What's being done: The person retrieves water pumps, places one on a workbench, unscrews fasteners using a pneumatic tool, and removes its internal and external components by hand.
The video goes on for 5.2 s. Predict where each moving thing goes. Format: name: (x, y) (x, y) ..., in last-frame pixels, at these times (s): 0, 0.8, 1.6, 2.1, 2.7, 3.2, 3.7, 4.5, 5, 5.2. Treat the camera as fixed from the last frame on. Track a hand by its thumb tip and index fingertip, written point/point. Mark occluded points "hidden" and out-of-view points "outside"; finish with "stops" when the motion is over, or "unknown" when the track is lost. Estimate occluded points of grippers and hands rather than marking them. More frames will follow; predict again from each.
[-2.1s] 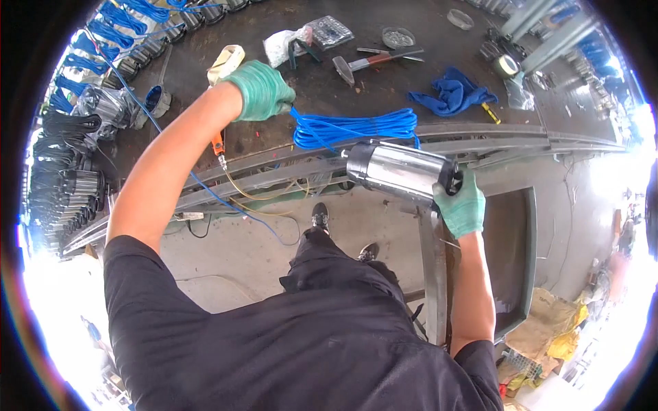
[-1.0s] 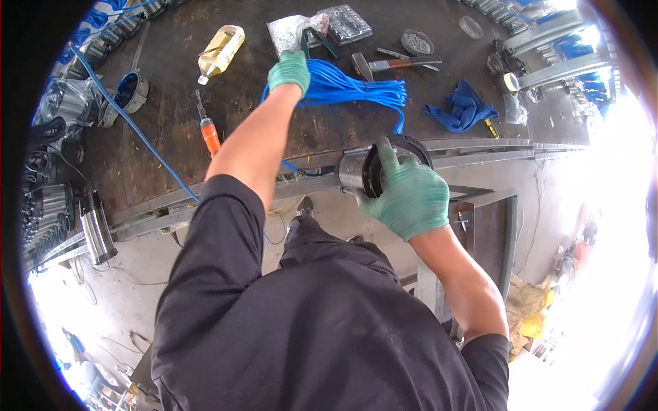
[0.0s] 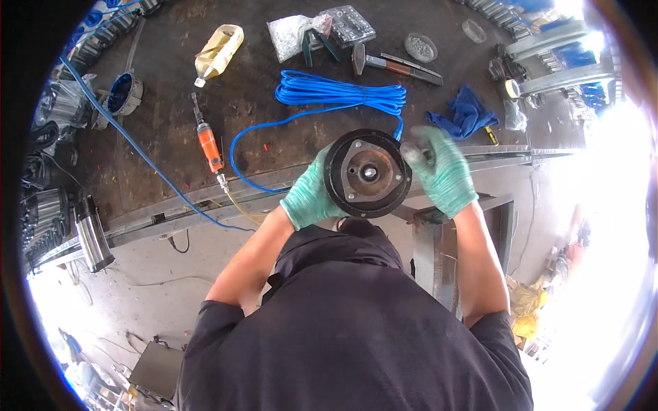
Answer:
steel water pump with blue cable: (367, 175) (452, 125) (438, 119) (434, 125) (463, 111) (463, 111) (463, 111) (462, 110) (471, 118) (468, 116)
coiled blue power cable: (341, 94) (341, 94) (341, 94) (341, 94) (332, 102) (365, 62) (395, 82) stops
left hand: (358, 211)/(354, 148) (467, 154)/(483, 105) (442, 135)/(450, 92) (320, 154)/(310, 112) (297, 118)/(289, 102) (363, 79)/(372, 58) (331, 126)/(325, 112) (323, 156)/(315, 146) (328, 153)/(320, 142) (310, 168)/(302, 158)
right hand: (399, 154)/(413, 134) (502, 124)/(487, 118) (483, 116)/(476, 112) (475, 129)/(469, 127) (422, 106)/(420, 89) (393, 105)/(401, 90) (466, 111)/(467, 105) (478, 110)/(473, 114) (479, 117)/(480, 116) (473, 116)/(464, 116)

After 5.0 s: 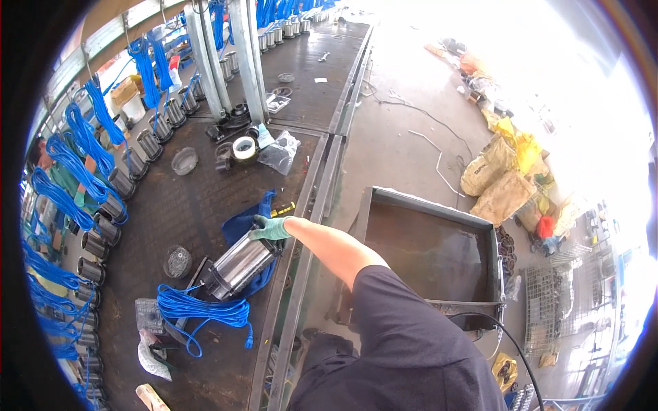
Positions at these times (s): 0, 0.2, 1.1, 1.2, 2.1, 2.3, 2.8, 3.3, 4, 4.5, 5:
steel water pump with blue cable: (242, 263) (237, 271) (189, 394) outside (204, 378) (208, 392) (211, 302) (231, 267) outside hidden hidden
coiled blue power cable: (204, 308) (204, 308) (204, 308) (204, 308) (194, 327) (192, 330) (210, 327) (214, 322) (214, 322) hidden hidden
left hand: (246, 394)/(238, 390) (255, 406)/(247, 403) (257, 390)/(261, 377) (224, 365)/(233, 348) (169, 367)/(169, 359) (178, 394)/(177, 385) (127, 314)/(120, 302) (243, 367)/(238, 359) outside outside outside
right hand: (249, 238)/(256, 218) (244, 250)/(252, 241) (202, 324)/(146, 296) (201, 348)/(146, 320) (245, 315)/(197, 297) (240, 319)/(192, 311) (246, 258)/(235, 225) (257, 228)/(259, 215) outside unknown

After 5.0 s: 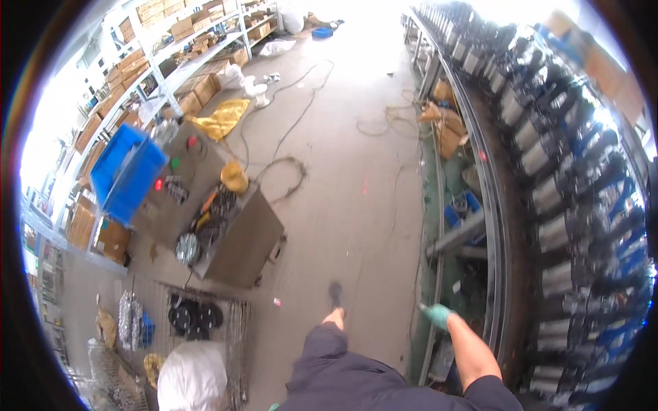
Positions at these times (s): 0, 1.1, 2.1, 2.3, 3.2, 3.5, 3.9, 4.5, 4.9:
left hand: (288, 399)/(286, 400) (301, 128)/(298, 131) (324, 55)/(321, 57) (329, 33)/(329, 36) (335, 21)/(335, 22) (329, 12)/(330, 13) (330, 11)/(329, 12) (333, 21)/(332, 22) (314, 20)/(313, 21)
right hand: (421, 309)/(427, 318) (390, 96)/(390, 100) (375, 40)/(375, 42) (380, 40)/(379, 43) (371, 18)/(371, 20) (368, 20)/(368, 22) (358, 8)/(358, 10) (340, 15)/(340, 16) (334, 23)/(334, 25)

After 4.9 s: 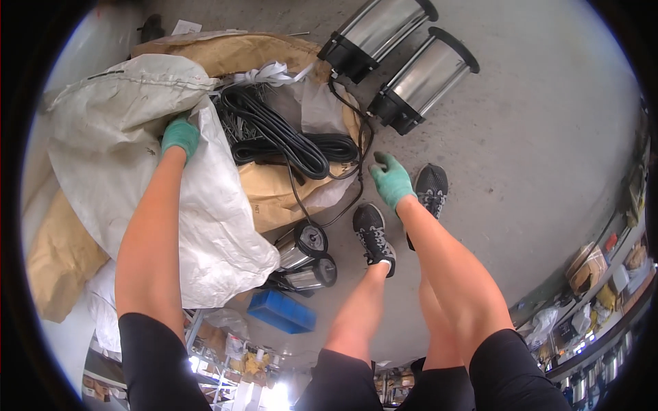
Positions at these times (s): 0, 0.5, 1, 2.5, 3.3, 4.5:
white woven sack with handwriting: (154, 180) (187, 135) stops
steel water pump with black cable: (424, 82) (424, 82) (438, 90) (478, 125) (479, 113) (425, 246)
left hand: (194, 120)/(192, 111) (358, 134)/(355, 132) (380, 148)/(379, 142) (413, 106)/(415, 89) (382, 226)/(383, 218) (454, 320)/(458, 312)
right hand: (371, 166)/(375, 156) (375, 149)/(373, 154) (478, 99)/(484, 85) (517, 120)/(511, 112) (534, 109)/(530, 94) (422, 152)/(415, 149)

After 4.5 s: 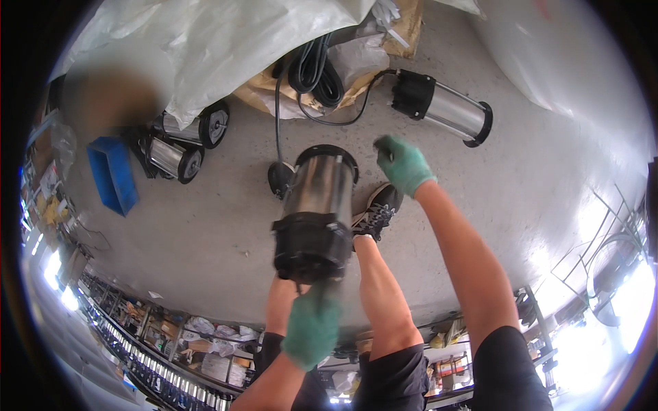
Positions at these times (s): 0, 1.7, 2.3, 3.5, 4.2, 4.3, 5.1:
steel water pump with black cable: (316, 214) outside (238, 394) (174, 353) (136, 329) (134, 328) (116, 313)
steel water pump with black cable: (442, 107) (481, 266) hidden (76, 325) (79, 318) (79, 317) (80, 312)
left hand: (338, 293)/(332, 289) outside outside (166, 376)/(164, 376) (132, 343)/(130, 341) (130, 342)/(128, 339) (112, 324)/(111, 324)
right hand: (385, 153)/(380, 146) (506, 323)/(498, 295) unknown

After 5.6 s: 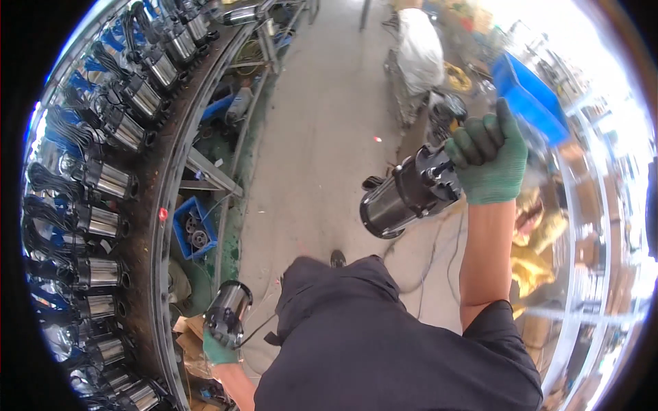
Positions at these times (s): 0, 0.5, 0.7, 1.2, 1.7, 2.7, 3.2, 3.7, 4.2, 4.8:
steel water pump with black cable: (228, 311) (242, 158) (245, 102) (280, 51) (291, 24) outside outside outside (297, 0) (298, 2)
steel water pump with black cable: (409, 192) (360, 5) outside outside outside outside stops
left hand: (202, 319)/(212, 328) (219, 164)/(228, 165) (227, 105)/(235, 109) (265, 48)/(271, 52) (284, 23)/(288, 25) outside outside outside outside outside
right hand: (501, 97)/(504, 143) outside outside outside outside outside outside outside outside outside

